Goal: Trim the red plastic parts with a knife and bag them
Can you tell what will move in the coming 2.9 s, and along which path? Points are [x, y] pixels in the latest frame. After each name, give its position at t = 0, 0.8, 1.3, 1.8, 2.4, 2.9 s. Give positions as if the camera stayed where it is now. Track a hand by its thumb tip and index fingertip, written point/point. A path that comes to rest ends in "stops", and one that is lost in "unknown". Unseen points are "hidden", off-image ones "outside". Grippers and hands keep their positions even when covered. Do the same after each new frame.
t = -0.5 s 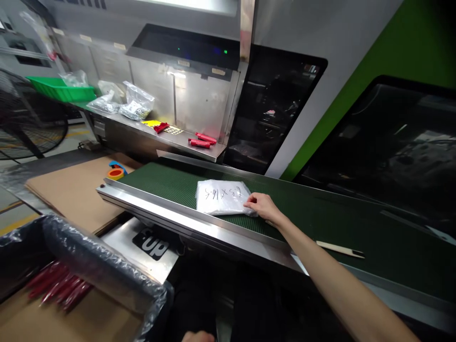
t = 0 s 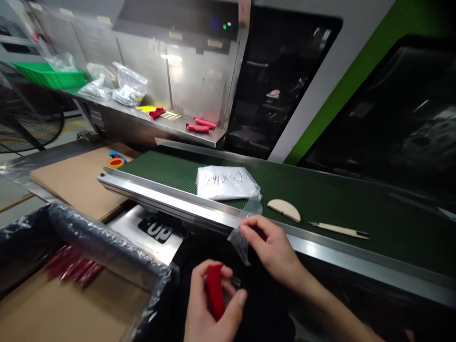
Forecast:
red plastic part: hidden [242, 308] [267, 308] [294, 306] [277, 302] [256, 320]
small clear plastic bag: [243, 234] [260, 316] [278, 288] [259, 282] [247, 278] [245, 316]
right hand: [243, 223]/[241, 229] [262, 304]/[269, 323] [286, 308]/[283, 309] outside/[322, 341] [299, 340]/[297, 335] [279, 341]/[268, 334]

